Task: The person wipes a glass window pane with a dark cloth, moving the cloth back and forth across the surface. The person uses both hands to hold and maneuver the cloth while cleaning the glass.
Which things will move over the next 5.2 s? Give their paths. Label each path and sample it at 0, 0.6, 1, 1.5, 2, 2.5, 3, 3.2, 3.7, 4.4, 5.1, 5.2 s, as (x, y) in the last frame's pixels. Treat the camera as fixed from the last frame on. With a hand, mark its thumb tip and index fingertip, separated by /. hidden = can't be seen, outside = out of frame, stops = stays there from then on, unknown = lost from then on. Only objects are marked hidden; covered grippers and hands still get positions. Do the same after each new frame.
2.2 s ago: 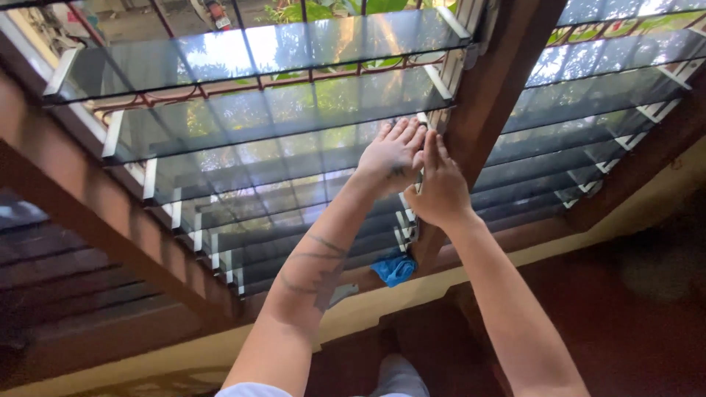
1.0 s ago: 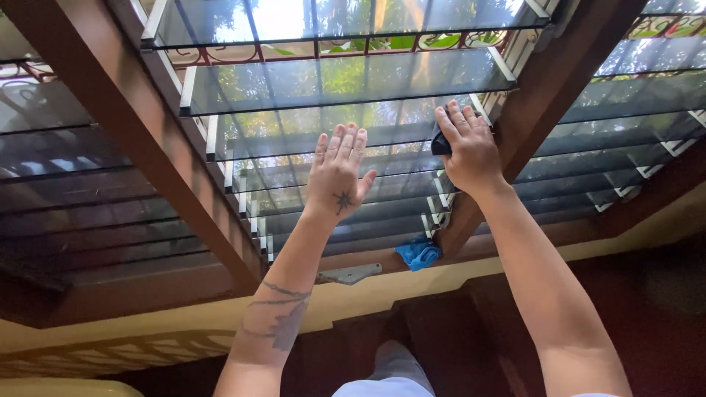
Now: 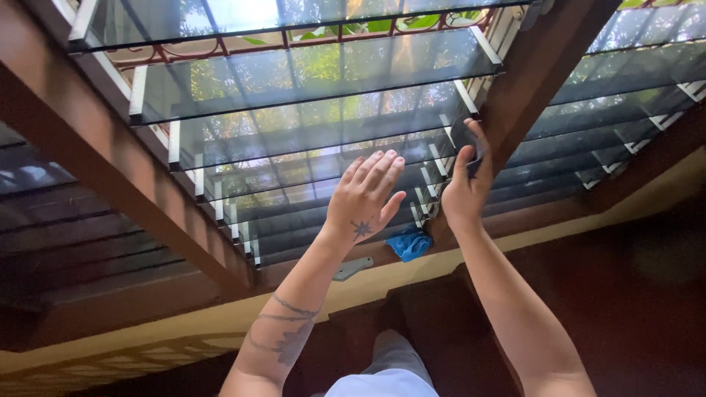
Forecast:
dark cloth: (468, 149) (424, 162) (403, 152) (414, 147) (424, 143) (411, 155) (388, 161) (379, 164) (382, 157) (386, 148) (354, 167) (362, 162)
left hand: (409, 186)/(402, 161) (366, 181)/(350, 150) (368, 183)/(350, 151) (367, 182)/(349, 150) (369, 184)/(350, 151) (369, 186)/(350, 152) (368, 185)/(348, 151) (367, 186)/(347, 150) (367, 186)/(347, 150) (355, 186)/(333, 152) (303, 188)/(278, 159) (302, 187)/(278, 158)
right hand: (469, 148)/(475, 122) (409, 164)/(420, 136) (382, 163)/(384, 143) (395, 139)/(395, 134) (419, 148)/(421, 146) (401, 171)/(397, 142) (365, 150)/(371, 151) (366, 177)/(365, 172) (372, 154)/(376, 140) (378, 159)/(377, 139) (346, 185)/(337, 159) (355, 178)/(346, 149)

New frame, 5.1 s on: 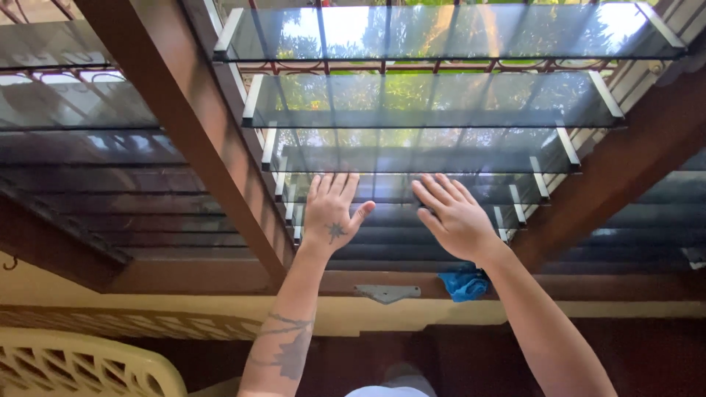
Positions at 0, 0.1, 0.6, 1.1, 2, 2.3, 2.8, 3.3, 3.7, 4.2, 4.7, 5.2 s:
dark cloth: (430, 196) (440, 193) (397, 190) (398, 187) (400, 181) (378, 187) (402, 185) (405, 196) (387, 189) (401, 188) (393, 196) (380, 183)
right hand: (419, 213)/(413, 185) (428, 207)/(425, 176) (385, 201)/(381, 177) (388, 183)/(405, 179) (384, 189)/(390, 171) (364, 199)/(364, 177) (385, 193)/(387, 172) (395, 211)/(390, 183) (374, 191)/(376, 172) (394, 198)/(394, 177) (382, 212)/(376, 181) (366, 187)/(376, 168)

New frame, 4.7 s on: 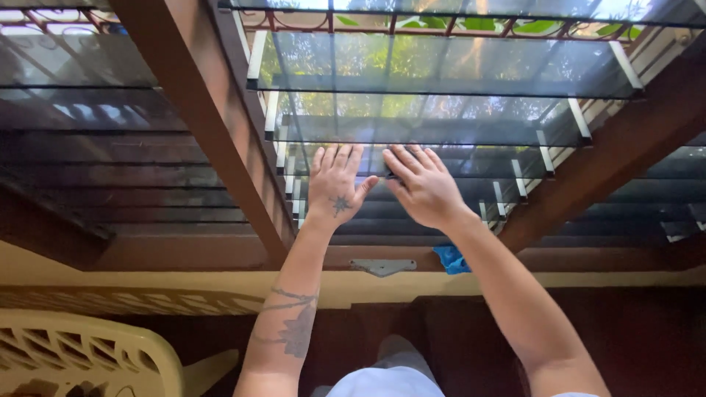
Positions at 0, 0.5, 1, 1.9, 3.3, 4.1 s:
dark cloth: (402, 169) (384, 156) (393, 171) (402, 168) (336, 162) (332, 158)
left hand: (378, 179)/(359, 146) (374, 180)/(360, 148) (377, 181)/(359, 147) (371, 181)/(353, 145) (333, 202)/(307, 162) (334, 203)/(306, 162)
right hand: (389, 185)/(384, 153) (370, 160)/(380, 140) (389, 178)/(378, 157) (389, 178)/(388, 147) (324, 182)/(312, 153) (321, 172)/(318, 142)

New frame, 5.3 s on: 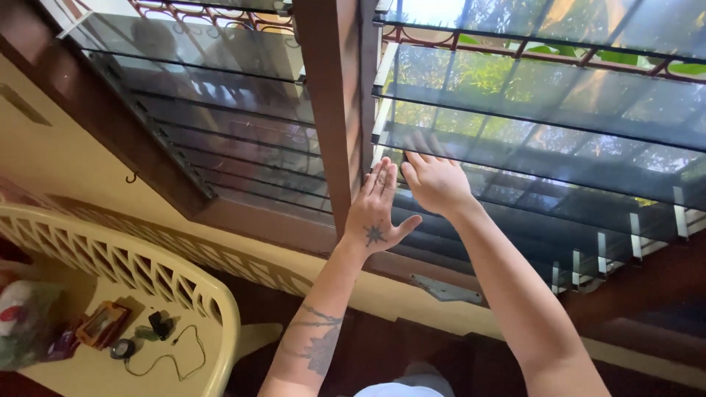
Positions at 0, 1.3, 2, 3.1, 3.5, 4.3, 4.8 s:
dark cloth: (418, 162) (396, 163) hidden (409, 165) (407, 165) (427, 167) (434, 173)
left hand: (422, 219)/(395, 166) (408, 210)/(399, 176) (445, 166)/(435, 160) (425, 186)/(423, 159) (424, 172)/(409, 147) (437, 169)/(429, 162) (433, 183)/(429, 154)
right hand: (404, 166)/(406, 151) (410, 159)/(404, 156) (502, 187)/(508, 194) (497, 186)/(512, 173) (503, 197)/(514, 173) stops

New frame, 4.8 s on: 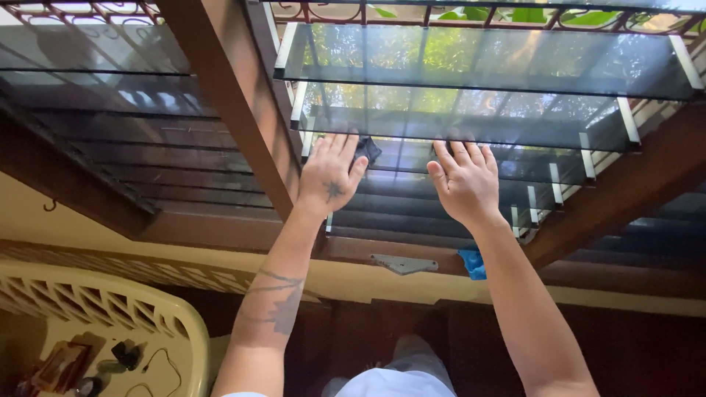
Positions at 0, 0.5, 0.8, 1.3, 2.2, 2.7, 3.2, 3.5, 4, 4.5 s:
dark cloth: (364, 151) (379, 146) (362, 161) (368, 143) (368, 152) (369, 157) (386, 162) (397, 164) (341, 136) (425, 151)
left hand: (364, 162)/(356, 133) (380, 152)/(373, 135) (364, 170)/(362, 142) (389, 144)/(368, 149) (396, 154)/(377, 130) (378, 176)/(367, 146) (387, 152)/(380, 137) (398, 176)/(396, 146) (365, 158)/(352, 131) (430, 159)/(421, 132)
right hand: (431, 162)/(437, 140) (426, 164)/(434, 140) (430, 166)/(435, 142) (429, 163)/(437, 139) (430, 164)/(439, 141) (431, 165)/(442, 139) (432, 163)/(443, 140) (439, 160)/(444, 141) (434, 162)/(443, 141) (434, 167)/(453, 138)

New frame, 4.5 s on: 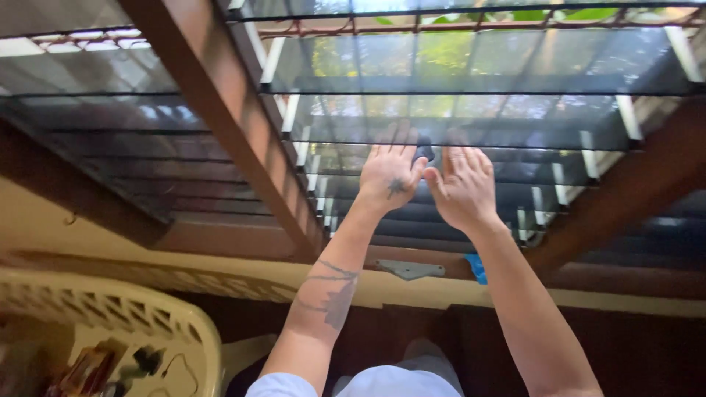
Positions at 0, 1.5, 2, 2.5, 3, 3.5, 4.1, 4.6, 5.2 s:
dark cloth: (419, 156) (517, 163) (559, 190) (528, 210) (500, 223) (537, 229) (511, 197) (492, 192) (475, 189)
left hand: (424, 163)/(414, 136) (527, 193)/(518, 140) (544, 209)/(584, 172) (508, 210)/(539, 183) (500, 202)/(499, 200) (470, 211)/(471, 197) (431, 200)/(422, 176) (434, 208)/(425, 171) (419, 204)/(425, 172)
right hand: (426, 171)/(446, 141) (525, 211)/(552, 166) (559, 222)/(582, 170) (556, 225)/(579, 194) (521, 227)/(513, 220) (543, 217)/(555, 220) (489, 201)/(510, 189) (478, 208)/(479, 182) (454, 195)/(462, 170)

